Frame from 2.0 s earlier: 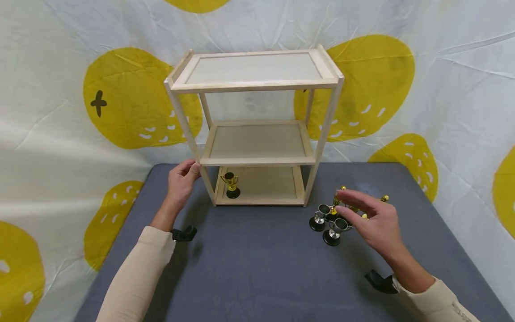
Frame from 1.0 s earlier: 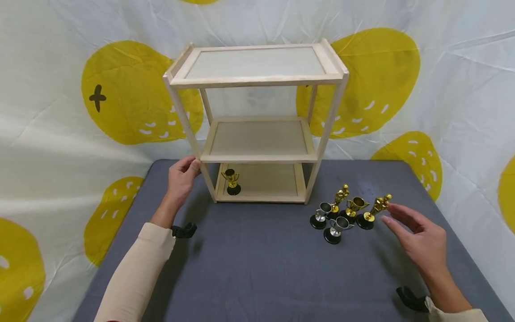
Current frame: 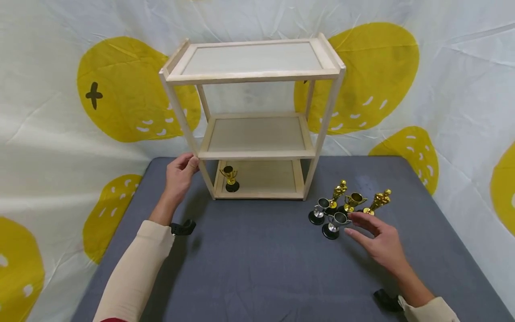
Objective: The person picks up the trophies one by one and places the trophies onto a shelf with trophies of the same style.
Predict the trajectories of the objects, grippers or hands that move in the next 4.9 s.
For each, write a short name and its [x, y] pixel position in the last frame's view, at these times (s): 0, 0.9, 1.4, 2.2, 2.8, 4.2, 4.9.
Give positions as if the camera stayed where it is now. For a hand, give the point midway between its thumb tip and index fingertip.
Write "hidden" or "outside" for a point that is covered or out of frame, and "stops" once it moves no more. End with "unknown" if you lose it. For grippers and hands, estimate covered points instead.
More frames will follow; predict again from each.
silver cup trophy: [334, 225] [334, 226] [334, 226] [338, 227] [342, 222] [320, 195] [305, 184]
right hand: [354, 224] [339, 220] [340, 221] [346, 221] [350, 216] [325, 190] [312, 177]

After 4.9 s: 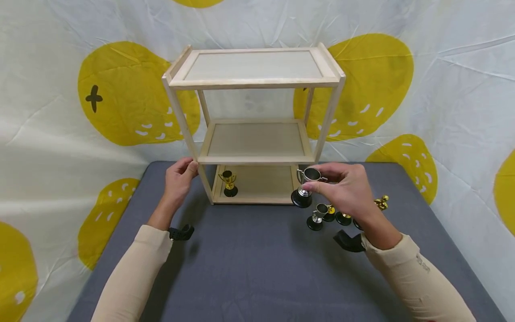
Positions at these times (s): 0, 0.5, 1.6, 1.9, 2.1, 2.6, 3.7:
silver cup trophy: [306, 189] [297, 179] [272, 156] [266, 152] [261, 148] [252, 143] [242, 138]
right hand: [311, 181] [300, 172] [274, 150] [267, 143] [261, 139] [251, 133] [238, 128]

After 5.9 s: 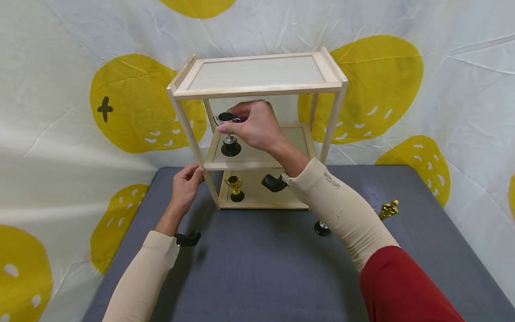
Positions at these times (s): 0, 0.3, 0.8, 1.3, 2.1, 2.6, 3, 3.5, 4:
silver cup trophy: [229, 136] [227, 134] [225, 133] [225, 132] [223, 138] [223, 140] stops

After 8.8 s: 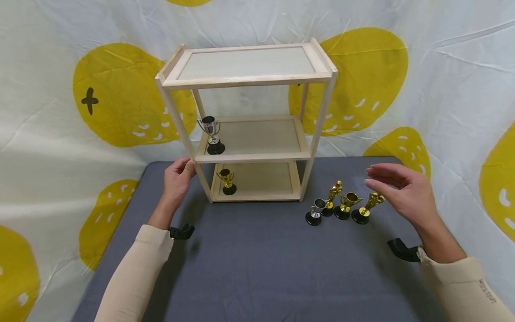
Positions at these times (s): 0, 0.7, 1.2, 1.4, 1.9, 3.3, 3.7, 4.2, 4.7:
gold statuette trophy: [369, 207] [369, 207] [369, 207] [369, 207] [378, 206] [396, 195] [387, 189] [362, 170] [344, 155]
right hand: [376, 178] [395, 200] [383, 202] [382, 201] [382, 200] [387, 181] [386, 170] [374, 154] [356, 139]

